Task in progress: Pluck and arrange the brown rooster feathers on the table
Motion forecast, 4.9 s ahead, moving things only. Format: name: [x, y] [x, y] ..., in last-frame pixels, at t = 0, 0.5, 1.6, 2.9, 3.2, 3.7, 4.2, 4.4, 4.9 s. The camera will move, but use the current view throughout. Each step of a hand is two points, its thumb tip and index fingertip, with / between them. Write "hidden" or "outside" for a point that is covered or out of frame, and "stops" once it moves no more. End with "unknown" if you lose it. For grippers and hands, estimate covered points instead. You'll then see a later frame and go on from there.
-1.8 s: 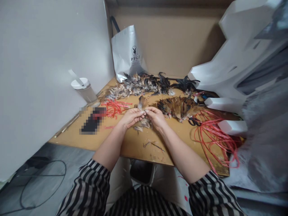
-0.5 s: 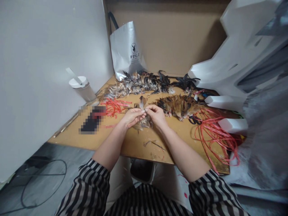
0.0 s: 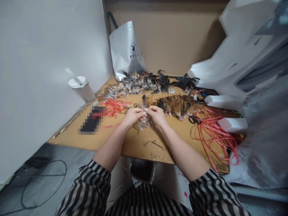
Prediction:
small bunch of brown rooster feathers: [144, 103] [137, 101] [141, 102] [144, 103] stops
left hand: [147, 113]/[147, 115] [141, 108]/[141, 109] [144, 111]/[145, 111] [145, 113]/[147, 113] [147, 114]/[148, 115] [146, 113]/[147, 114] [147, 114]/[147, 114] stops
right hand: [145, 109]/[147, 112] [146, 121]/[146, 121] [149, 109]/[152, 110] [148, 109]/[152, 111] [146, 111]/[150, 113] [147, 110]/[151, 113] [147, 110]/[149, 111] stops

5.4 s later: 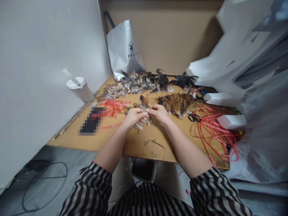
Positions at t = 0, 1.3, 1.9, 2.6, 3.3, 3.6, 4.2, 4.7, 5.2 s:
small bunch of brown rooster feathers: [144, 103] [139, 103] [135, 102] [137, 102] [142, 104] [143, 104] [143, 104] [133, 101] [128, 98]
left hand: [148, 114]/[148, 115] [144, 110]/[145, 110] [141, 108]/[142, 108] [143, 109]/[143, 109] [146, 112]/[146, 113] [146, 113]/[146, 115] [146, 112]/[146, 115] [140, 107]/[140, 108] [134, 103]/[134, 103]
right hand: [146, 110]/[149, 112] [144, 112]/[143, 110] [148, 117]/[146, 116] [150, 109]/[151, 109] [146, 110]/[148, 111] [146, 110]/[147, 110] [146, 109]/[147, 109] [139, 126]/[140, 127] [145, 117]/[146, 119]

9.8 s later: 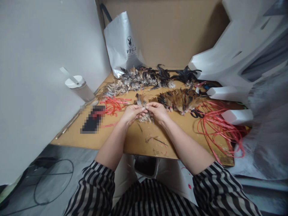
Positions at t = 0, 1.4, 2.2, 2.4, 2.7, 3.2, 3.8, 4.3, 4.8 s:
small bunch of brown rooster feathers: [141, 101] [141, 102] [143, 102] [142, 102] [142, 101] [143, 101] [144, 101] [136, 97] [131, 95]
left hand: [146, 109]/[146, 110] [146, 110]/[147, 111] [147, 110]/[147, 111] [148, 110]/[147, 111] [147, 109]/[146, 110] [147, 110]/[147, 112] [147, 110]/[147, 112] [143, 104]/[143, 105] [138, 102]/[138, 102]

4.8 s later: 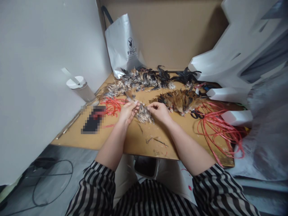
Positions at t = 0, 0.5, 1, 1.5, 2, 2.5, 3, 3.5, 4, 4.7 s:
small bunch of brown rooster feathers: [131, 96] [128, 95] [130, 97] [141, 99] [139, 100] [141, 101] [142, 99] [128, 95] [128, 95] [132, 99]
left hand: [139, 102]/[139, 103] [136, 101]/[136, 101] [137, 103]/[138, 103] [145, 108]/[147, 108] [144, 109]/[145, 109] [146, 109]/[147, 110] [145, 108]/[146, 110] [135, 101]/[136, 102] [134, 101]/[136, 103] [139, 104]/[140, 104]
right hand: [148, 108]/[147, 109] [142, 111]/[144, 111] [146, 106]/[147, 106] [147, 105]/[147, 106] [148, 105]/[148, 106] [147, 105]/[149, 106] [147, 105]/[147, 106] [144, 109]/[143, 109] [139, 104]/[144, 107] [146, 99]/[149, 102]

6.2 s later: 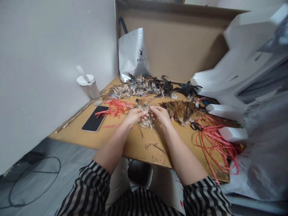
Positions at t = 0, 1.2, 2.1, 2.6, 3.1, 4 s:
small bunch of brown rooster feathers: [144, 106] [144, 106] [144, 106] [150, 106] [152, 106] [141, 104]
left hand: [148, 112]/[148, 114] [149, 114]/[149, 116] [149, 114]/[148, 116] [151, 117]/[152, 119] [152, 116]/[152, 118] [145, 110]/[146, 109]
right hand: [150, 107]/[150, 109] [148, 110]/[149, 110] [148, 115]/[147, 113] [149, 113]/[149, 114] [150, 113]/[150, 113] [145, 113]/[146, 107]

